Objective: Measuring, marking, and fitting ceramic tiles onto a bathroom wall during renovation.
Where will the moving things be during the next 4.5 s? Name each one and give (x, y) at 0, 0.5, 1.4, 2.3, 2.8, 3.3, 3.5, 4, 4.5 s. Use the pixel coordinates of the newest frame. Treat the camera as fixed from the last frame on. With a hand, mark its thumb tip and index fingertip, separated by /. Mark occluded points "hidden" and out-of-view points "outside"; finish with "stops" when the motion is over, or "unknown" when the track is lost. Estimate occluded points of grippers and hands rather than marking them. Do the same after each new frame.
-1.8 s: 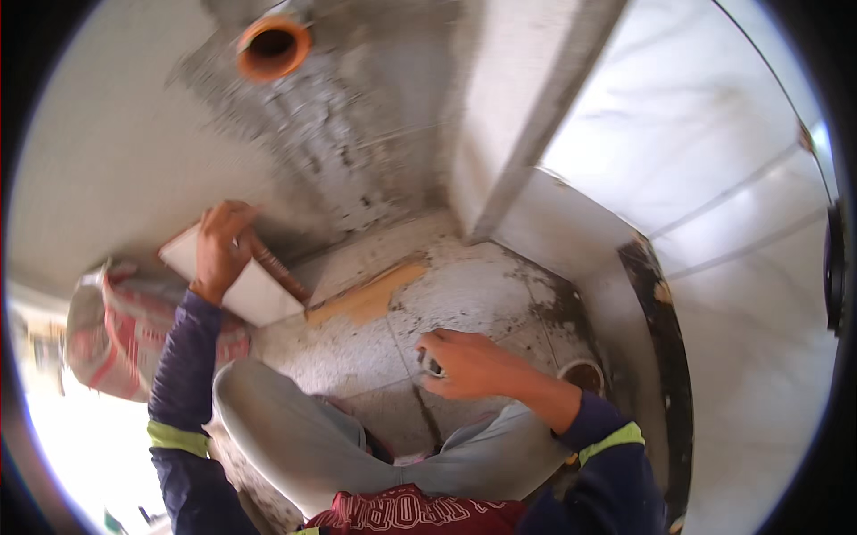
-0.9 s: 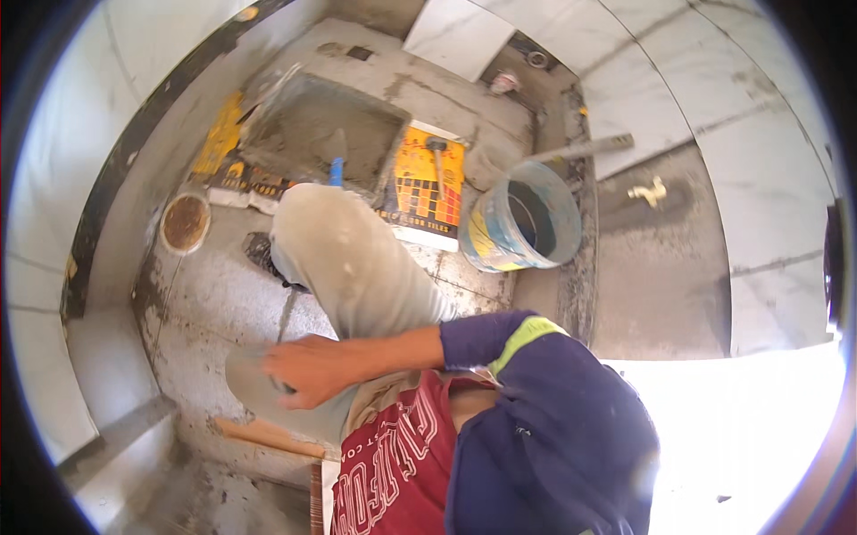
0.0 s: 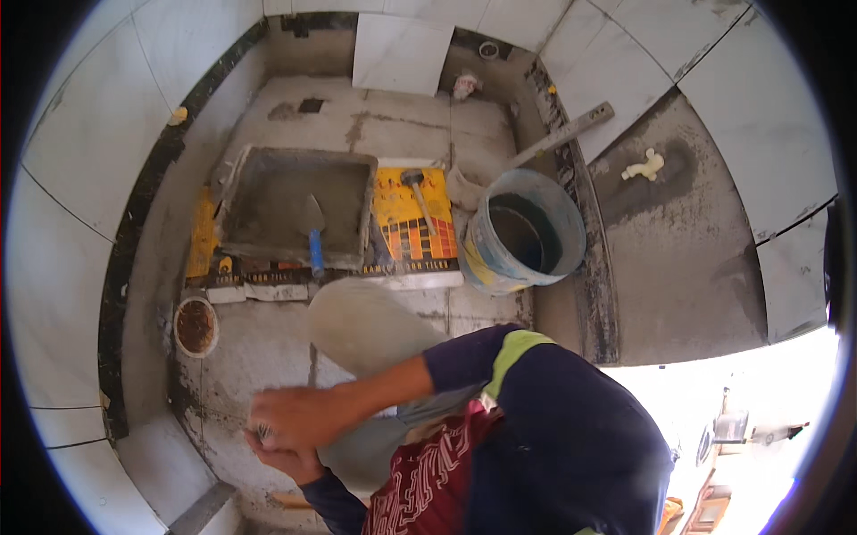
tape measure with green blade: (264, 433) (275, 435) (322, 90) (395, 56) (387, 100) (388, 96) (393, 78) hidden hidden
large white marble-pattern tile: (400, 55) (400, 55) (401, 49) (393, 59) (394, 90) (389, 87) (395, 75) (403, 49) (401, 50)
wide white tile strip: hidden hidden hidden (401, 48) (391, 78) (395, 85) (409, 47) (478, 3) (472, 24)
narrow white tile strip: hidden hidden hidden hidden hidden (393, 86) (408, 48) (465, 9) (457, 32)
left hand: (239, 431)/(250, 405) (248, 424)/(262, 419) (337, 95)/(325, 100) (409, 56)/(397, 52) (401, 101)/(392, 95) (401, 96)/(393, 91) (407, 77)/(398, 74) (414, 29)/(403, 22) (404, 38)/(403, 18)
right hand: (278, 449)/(263, 429) (440, 254)/(433, 244) (431, 53)/(433, 51) (422, 54)/(426, 53) (406, 77)/(404, 75) (407, 87)/(408, 86) (425, 54)/(427, 50) (471, 23)/(479, 21) (467, 49)/(472, 46)

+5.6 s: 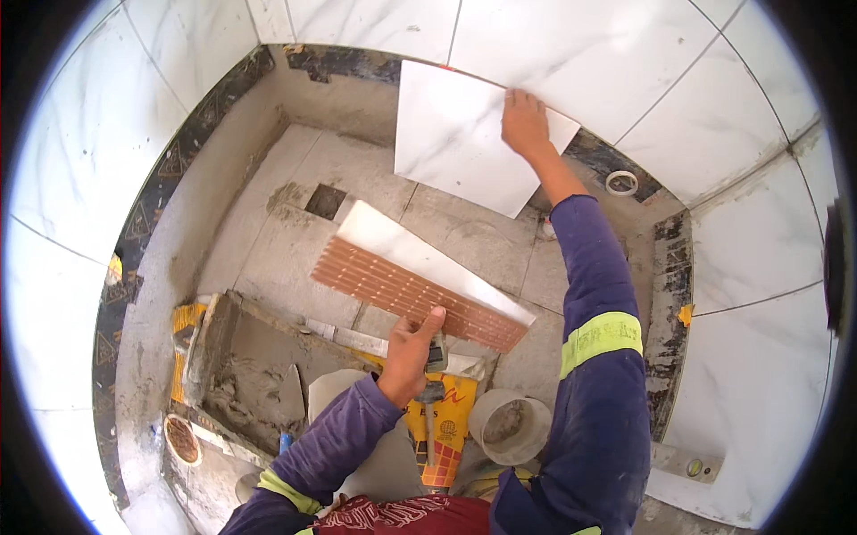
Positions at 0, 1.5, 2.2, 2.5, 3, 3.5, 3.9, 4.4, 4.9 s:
tape measure with green blade: (435, 354) (425, 358) outside outside outside outside outside outside outside
large white marble-pattern tile: (477, 138) (471, 144) (446, 174) stops
wide white tile strip: (435, 265) (436, 262) (220, 520) outside outside outside outside outside outside
narrow white tile strip: (419, 294) (420, 296) (214, 533) outside outside outside outside (161, 530) (185, 525)
left hand: (440, 302)/(438, 304) (425, 310)/(433, 306) outside outside outside outside outside outside outside
right hand: (509, 114)/(512, 95) (510, 113)/(506, 89) outside outside unknown

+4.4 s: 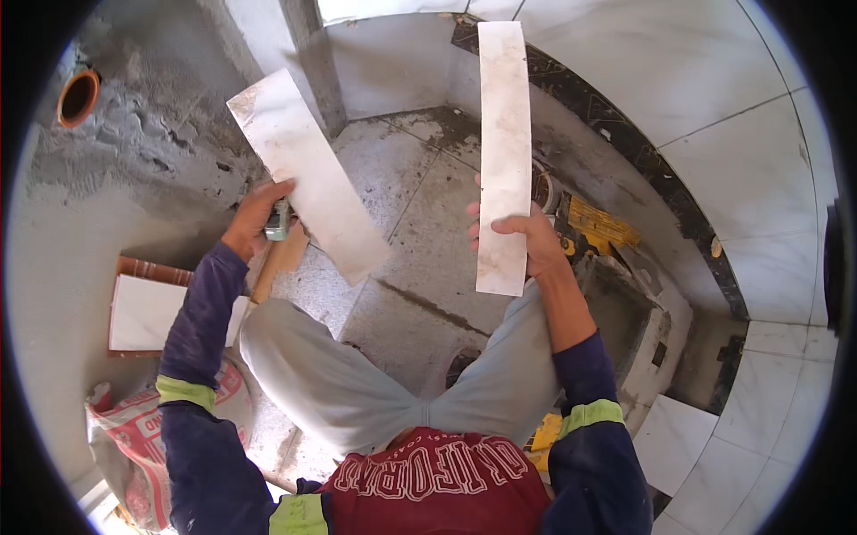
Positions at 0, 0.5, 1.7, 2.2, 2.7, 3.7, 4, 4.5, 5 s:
tape measure with green blade: (279, 221) (309, 247) (341, 250) (354, 257) (350, 258) (331, 316) stops
wide white tile strip: (308, 174) (339, 227) (359, 228) (374, 231) (376, 232) stops
narrow white tile strip: (506, 156) (525, 230) (456, 207) (421, 211) (413, 216) (415, 232) stops
left hand: (293, 180)/(296, 189) (323, 220)/(324, 227) (342, 221)/(331, 215) (362, 226)/(353, 219) (362, 228)/(354, 224) (351, 310)/(348, 314) (343, 314)/(334, 322) (340, 309)/(331, 316) (340, 310)/(332, 314)
right hand: (501, 228)/(482, 188) (522, 283)/(509, 268) (469, 226)/(475, 220) (434, 226)/(437, 222) (430, 221)/(432, 219) (446, 270)/(446, 270) (447, 269)/(442, 264) (444, 261)/(437, 260) (443, 262)/(438, 261)

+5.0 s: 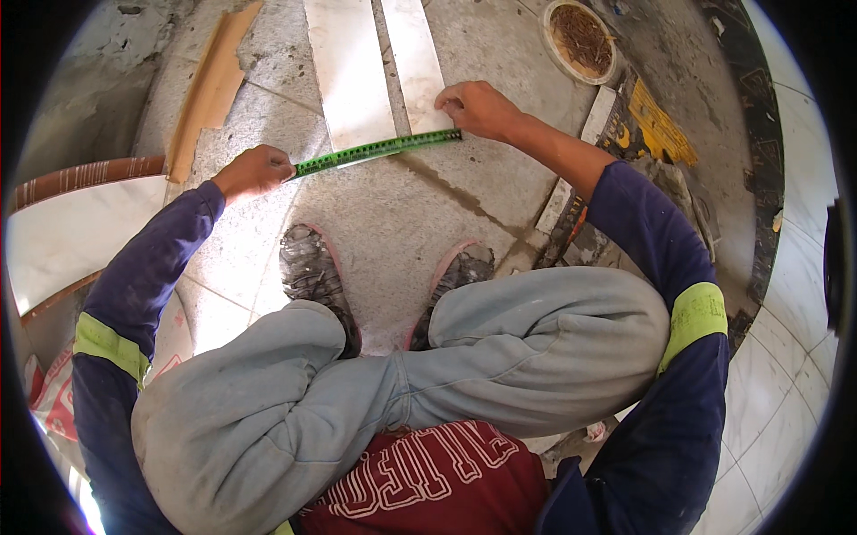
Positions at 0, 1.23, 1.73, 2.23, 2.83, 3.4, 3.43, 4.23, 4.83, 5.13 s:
tape measure with green blade: (268, 185) (220, 193) (224, 194) (231, 192) (266, 162) (308, 87) (308, 86) (287, 151) (399, 176) (413, 175)
narrow white tile strip: (415, 59) (460, 28) (471, 25) stops
yellow pencil: hidden hidden hidden hidden hidden (425, 114) (421, 116) (461, 113) (412, 137) (409, 132)
left hand: (288, 171)/(278, 179) (239, 180)/(235, 185) (242, 183)/(237, 187) (249, 181)/(244, 185) (301, 138)/(303, 145) (341, 54)/(343, 61) (340, 50)/(344, 59) (315, 119)/(319, 129) (376, 156)/(388, 154) (352, 146)/(378, 106)
right hand: (451, 107)/(443, 105) (468, 79)/(494, 41) (418, 137)/(408, 117) (414, 126)/(409, 114) outside (402, 160)/(408, 124) (402, 161)/(408, 124) (453, 135)/(442, 125) (377, 193)/(393, 146) (412, 190)/(406, 139)

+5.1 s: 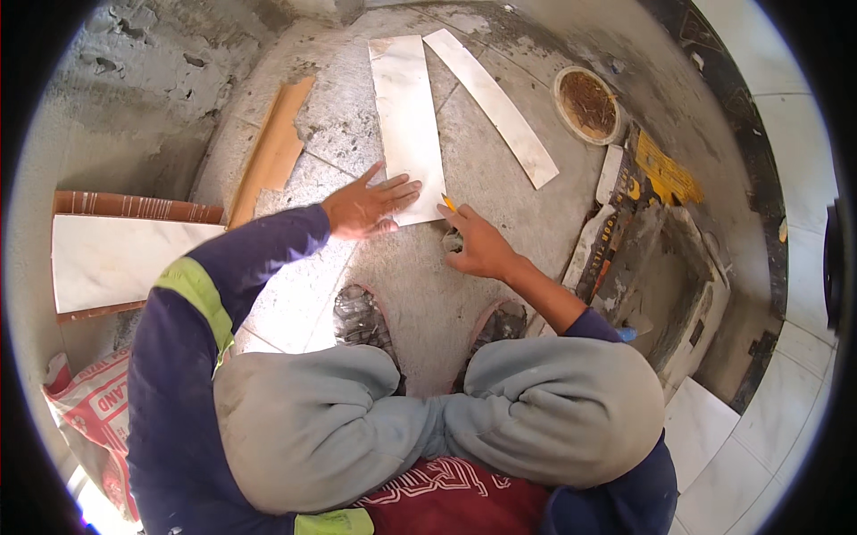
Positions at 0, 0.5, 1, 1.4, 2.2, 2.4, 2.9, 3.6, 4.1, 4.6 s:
tape measure with green blade: (454, 241) (450, 244) (450, 243) (478, 225) (515, 204) stops
narrow white tile strip: (494, 104) (494, 104) (494, 104) (494, 104) (494, 104) (494, 104) (481, 92) (497, 89) stops
torn brown cardboard strip: (273, 148) (273, 148) (273, 148) (281, 119) (354, 157) (353, 166) (363, 97) (378, 95) (364, 98) (385, 170)
yellow pencil: (449, 203) (445, 211) (445, 213) (482, 192) (526, 171) (474, 175) (529, 128) stops
left hand: (399, 216)/(421, 180) (408, 159)/(423, 130) (442, 117)/(439, 87) (324, 131)/(323, 111) (375, 153)/(401, 132) (380, 140)/(398, 113) (375, 72)/(385, 44) (405, 80)/(417, 50) (381, 80)/(381, 55) (407, 144)/(445, 114)
right hand: (453, 254)/(446, 210) (452, 258)/(443, 211) (452, 260)/(442, 213) (475, 239)/(480, 211) (508, 204)/(513, 180) (472, 201)/(472, 178) (509, 151)/(524, 126) (516, 151)/(531, 130) stops

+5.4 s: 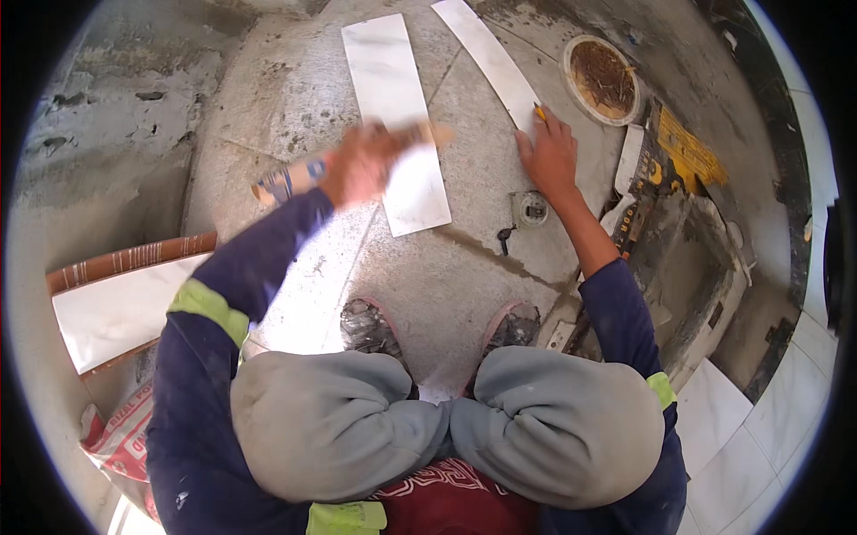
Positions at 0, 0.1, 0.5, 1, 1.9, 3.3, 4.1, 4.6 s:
narrow white tile strip: (497, 67) (497, 69) (499, 68) (499, 70) (510, 85) stops
torn brown cardboard strip: (351, 163) (324, 93) (353, 153) (366, 125) (278, 248) stops
yellow pencil: (541, 114) (541, 113) (540, 112) (542, 110) (458, 155) hidden hidden hidden
left hand: (400, 161)/(428, 141) (372, 87)/(389, 63) (378, 163)/(395, 126) (397, 119)/(428, 91) (416, 193)/(399, 151) unknown
right hand: (519, 136)/(535, 114) (519, 136)/(536, 114) (519, 136)/(535, 113) (521, 134)/(536, 109) (448, 168)/(450, 146) unknown

